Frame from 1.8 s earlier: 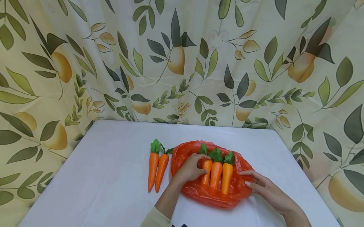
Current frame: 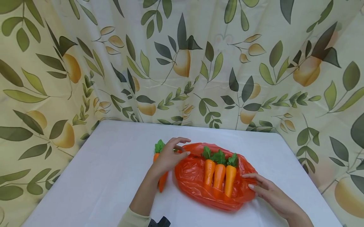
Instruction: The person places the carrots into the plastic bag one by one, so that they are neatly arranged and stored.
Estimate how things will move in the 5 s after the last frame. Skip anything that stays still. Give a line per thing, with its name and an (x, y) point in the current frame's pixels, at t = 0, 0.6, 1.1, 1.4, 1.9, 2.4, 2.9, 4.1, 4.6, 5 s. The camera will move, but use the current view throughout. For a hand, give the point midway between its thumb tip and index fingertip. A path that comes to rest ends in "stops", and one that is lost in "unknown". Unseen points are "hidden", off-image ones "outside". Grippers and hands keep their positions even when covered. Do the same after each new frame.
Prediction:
orange toy carrot with broad green leaves: (157, 156) (157, 156) (157, 156) (157, 156) (156, 167) (156, 165) (153, 163) (164, 150) (173, 148) (185, 148)
left hand: (196, 147) (172, 149) (162, 153) (163, 156) (166, 158) (167, 160) (165, 156) (173, 143) (181, 141) (192, 141)

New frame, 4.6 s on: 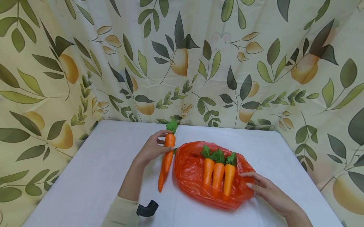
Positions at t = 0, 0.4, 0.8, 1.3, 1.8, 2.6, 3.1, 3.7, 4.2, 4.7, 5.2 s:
orange toy carrot with broad green leaves: (169, 148) (179, 147) (189, 146) (199, 151) (210, 157) (201, 165) (201, 167) stops
left hand: (180, 140) (190, 140) (200, 140) (211, 144) (220, 150) (213, 159) (211, 161) (213, 161) (212, 161) (213, 158) (212, 155)

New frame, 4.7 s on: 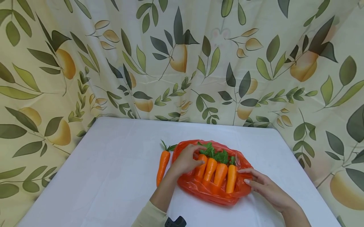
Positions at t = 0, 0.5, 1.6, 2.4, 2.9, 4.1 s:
left hand: (212, 155) (211, 152) (192, 145) (171, 144) (171, 151) (174, 158)

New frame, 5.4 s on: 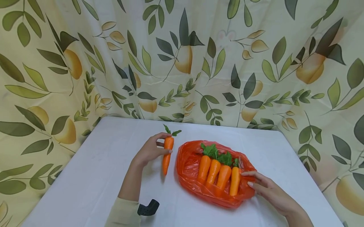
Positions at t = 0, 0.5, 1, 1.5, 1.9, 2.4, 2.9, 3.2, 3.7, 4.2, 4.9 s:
orange toy carrot with thin dark leaves: (168, 151) (174, 147) (186, 146) (198, 148) (206, 152) (200, 158) (199, 154) (198, 159) (194, 162) (191, 162) (189, 163)
left hand: (178, 144) (185, 139) (197, 138) (209, 141) (217, 148) (212, 151) (209, 146) (209, 152) (206, 156) (203, 157) (203, 152)

